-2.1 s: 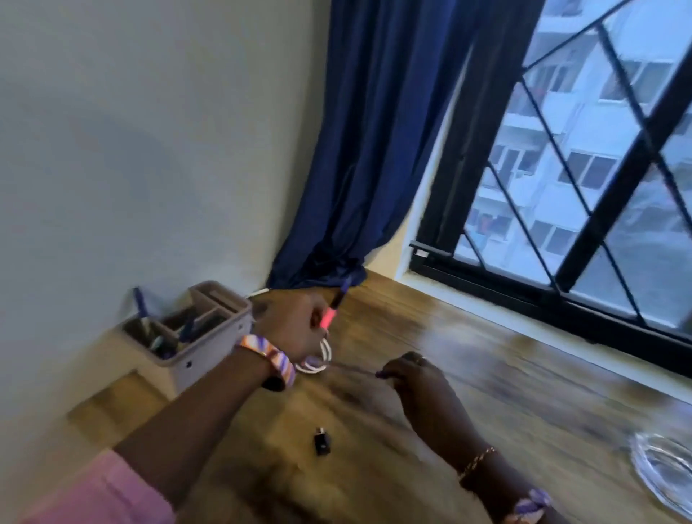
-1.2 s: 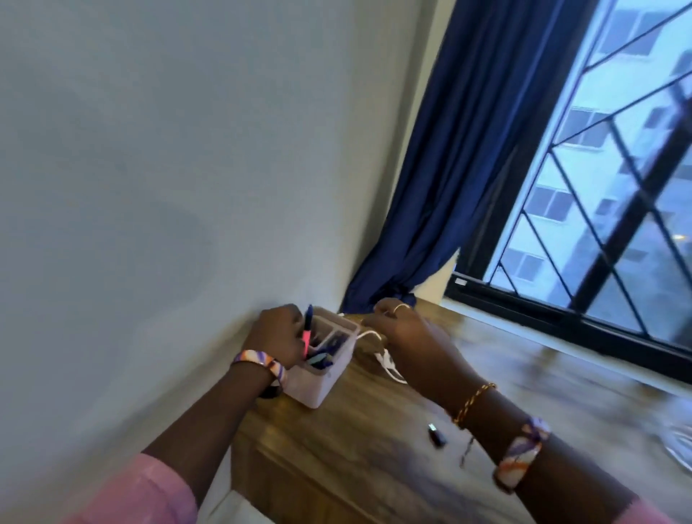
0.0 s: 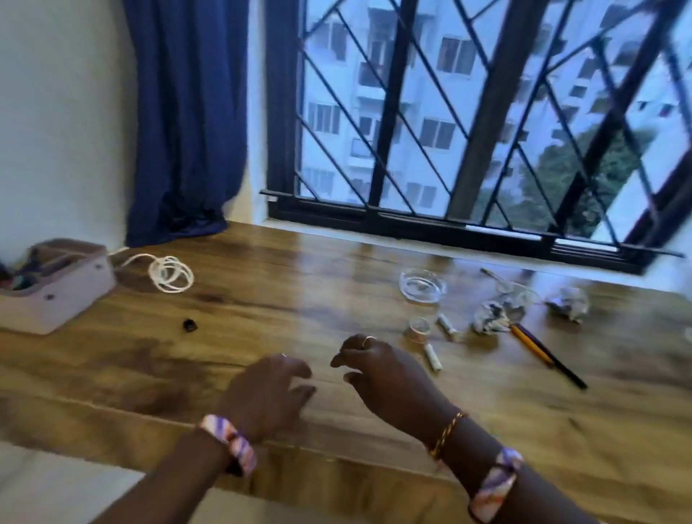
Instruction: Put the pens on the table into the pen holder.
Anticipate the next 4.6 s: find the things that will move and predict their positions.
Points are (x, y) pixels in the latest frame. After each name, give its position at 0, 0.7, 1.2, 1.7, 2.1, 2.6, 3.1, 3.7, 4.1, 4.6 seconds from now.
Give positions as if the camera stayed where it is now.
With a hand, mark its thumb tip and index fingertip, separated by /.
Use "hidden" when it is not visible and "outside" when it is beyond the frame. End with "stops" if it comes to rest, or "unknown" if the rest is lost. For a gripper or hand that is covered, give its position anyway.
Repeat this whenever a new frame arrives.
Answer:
orange pen: (356, 280) (356, 280) (546, 306) (591, 391) (278, 286) (54, 192) (99, 251) hidden hidden hidden
black pen: (460, 314) (546, 338) (554, 348) (565, 361) (401, 298) (128, 197) (105, 211) hidden hidden hidden
left hand: (318, 378)/(317, 364) (537, 364)/(523, 367) (542, 344)/(527, 348) (568, 427)/(570, 435) (309, 314)/(306, 318) (71, 202)/(50, 198) (82, 224)/(73, 210) (424, 382)/(425, 342) (601, 441)/(591, 407) outside
right hand: (345, 373)/(327, 361) (558, 362)/(549, 352) unknown

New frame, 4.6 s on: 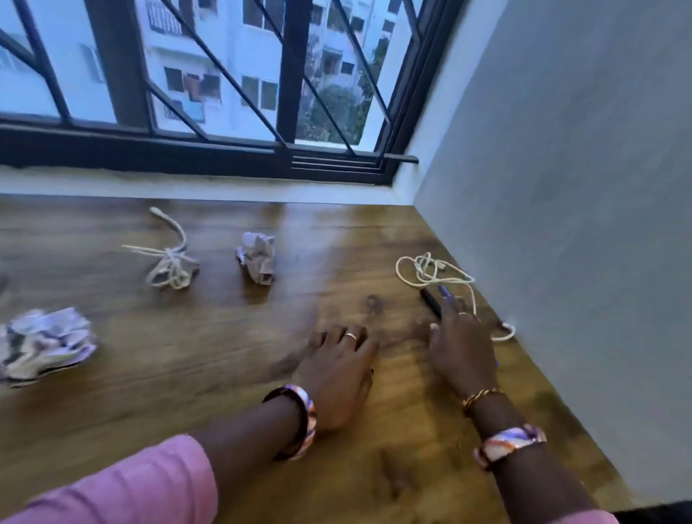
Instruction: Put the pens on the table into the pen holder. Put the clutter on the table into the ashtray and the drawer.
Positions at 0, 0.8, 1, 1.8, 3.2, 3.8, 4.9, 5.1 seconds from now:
long black pen: (432, 304) (304, 351) (193, 433) hidden hidden hidden hidden hidden
purple-blue pen: (448, 296) (307, 343) (198, 441) hidden hidden hidden hidden hidden
left hand: (370, 371)/(374, 348) (304, 375)/(311, 362) (185, 441)/(164, 424) unknown
right hand: (434, 328)/(442, 305) (329, 359)/(301, 332) (226, 442)/(193, 398) unknown

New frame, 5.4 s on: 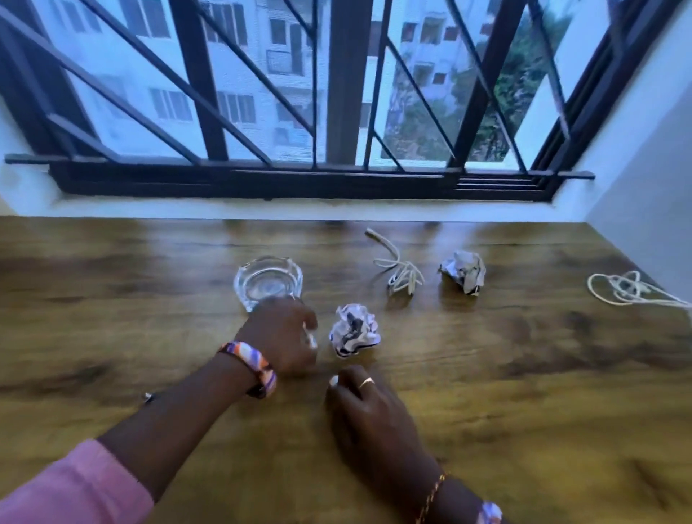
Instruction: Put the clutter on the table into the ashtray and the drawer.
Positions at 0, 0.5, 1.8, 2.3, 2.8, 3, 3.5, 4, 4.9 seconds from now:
white battery: (335, 381) (310, 341) hidden hidden hidden hidden hidden hidden hidden
white battery: hidden hidden outside outside (344, 296) (279, 275) hidden hidden hidden
left hand: (314, 343)/(317, 323) (279, 286)/(292, 281) (583, 418)/(536, 377) (588, 429)/(546, 399) (257, 368)/(258, 360) (182, 375)/(190, 379) (68, 447)/(84, 439) outside outside
right hand: (333, 410)/(331, 399) (321, 355)/(310, 351) outside outside (360, 306)/(343, 298) (286, 280)/(276, 275) (258, 290)/(247, 285) outside outside

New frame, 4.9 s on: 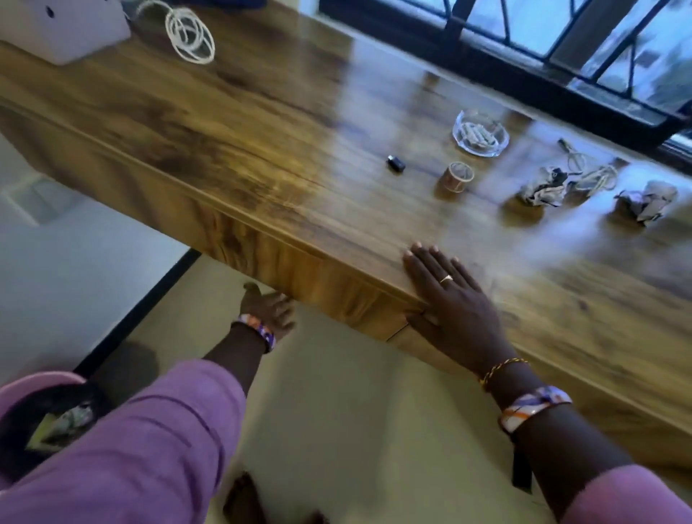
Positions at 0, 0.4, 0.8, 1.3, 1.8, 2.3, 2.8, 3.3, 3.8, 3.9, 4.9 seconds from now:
glass ashtray: (480, 134) (480, 134) (480, 134) (480, 134) (480, 134) (480, 134) (480, 134) (480, 134) (479, 135) (479, 137) (276, 493)
wooden drawer: (222, 236) (204, 232) (171, 277) (136, 338) (113, 365) stops
left hand: (254, 282)/(288, 286) (259, 282)/(280, 290) (122, 373)/(122, 377) outside outside outside (487, 414)/(468, 396) (501, 203)/(487, 212) (468, 127)/(449, 142) (466, 125)/(448, 140) outside
right hand: (406, 318)/(407, 257) (392, 335)/(406, 240) (380, 392)/(367, 299) outside outside outside (521, 447)/(485, 419) (533, 265)/(510, 233) (491, 208)/(470, 192) (492, 209)/(470, 193) (347, 438)/(323, 356)

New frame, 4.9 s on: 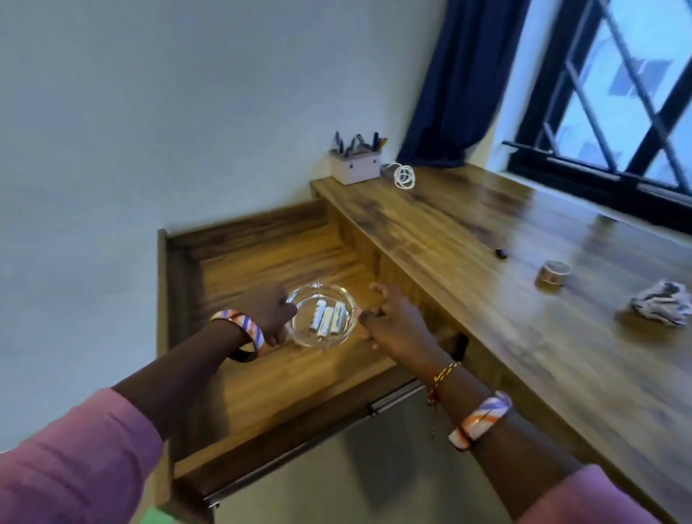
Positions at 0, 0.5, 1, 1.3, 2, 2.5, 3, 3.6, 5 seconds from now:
glass ashtray: (321, 314) (238, 412) (241, 423) stops
small tape roll: (554, 273) (554, 273) (554, 273) (554, 273) (554, 273) (554, 273) (559, 275) (435, 331) (199, 380)
small black USB adapter: (501, 253) (501, 253) (501, 253) (501, 253) (501, 253) (501, 253) (420, 278) (296, 317) (189, 369)
left hand: (287, 306)/(284, 326) (224, 382)/(239, 378) (220, 410)/(230, 390) (311, 353)/(316, 333) (551, 353)/(531, 352) (497, 265)/(494, 242) (498, 269)/(488, 274) (289, 333)/(295, 319) (294, 334)/(303, 327)
right hand: (356, 308)/(368, 283) (262, 394)/(268, 379) (259, 393)/(273, 405) (315, 363)/(319, 349) (581, 404)/(575, 366) (556, 297)/(571, 268) (552, 285)/(549, 277) (429, 349)/(423, 333) (288, 351)/(297, 331)

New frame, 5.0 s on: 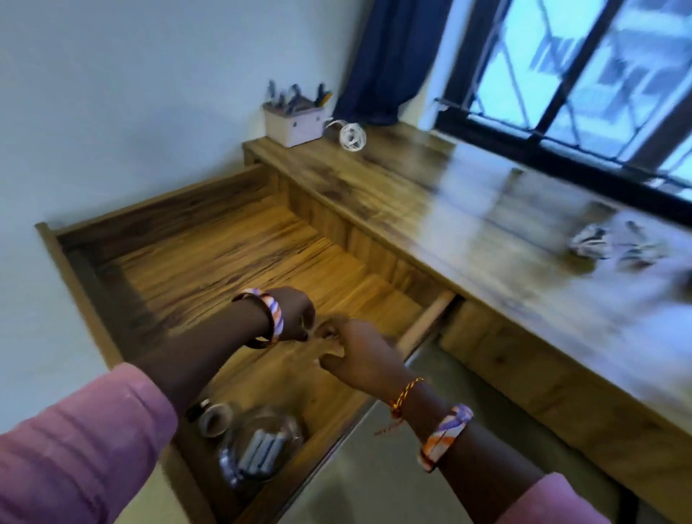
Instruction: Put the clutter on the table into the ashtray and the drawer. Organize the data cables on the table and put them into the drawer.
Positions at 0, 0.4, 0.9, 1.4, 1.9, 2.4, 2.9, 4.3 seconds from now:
loose white data cable: outside outside outside outside outside outside (656, 108) outside
left hand: (310, 333)/(311, 322) (597, 340)/(589, 329) outside outside outside outside (581, 57)/(563, 61) outside
right hand: (316, 356)/(314, 330) (603, 361)/(586, 346) outside outside outside outside outside outside

